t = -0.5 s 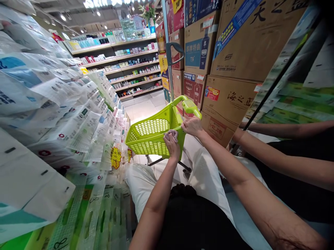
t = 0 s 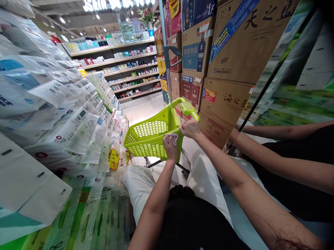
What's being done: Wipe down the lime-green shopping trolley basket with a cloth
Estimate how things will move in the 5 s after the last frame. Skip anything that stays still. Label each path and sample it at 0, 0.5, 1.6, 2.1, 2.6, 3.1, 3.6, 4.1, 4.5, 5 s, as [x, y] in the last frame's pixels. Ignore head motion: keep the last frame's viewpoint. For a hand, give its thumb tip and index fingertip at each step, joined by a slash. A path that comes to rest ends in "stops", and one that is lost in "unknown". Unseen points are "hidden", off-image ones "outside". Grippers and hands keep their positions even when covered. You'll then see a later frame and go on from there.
grey-purple cloth: [172, 138] [172, 145] [164, 142] [158, 143] [155, 147] [177, 151] [173, 151] [162, 150] [162, 150] [156, 148]
left hand: [172, 143]/[173, 137] [172, 149]/[172, 142] [164, 146]/[165, 141] [158, 146]/[157, 141] [157, 148]/[154, 143] [177, 151]/[180, 147] [176, 152]/[178, 149] [164, 153]/[161, 146] [163, 155]/[161, 148] [157, 152]/[154, 147]

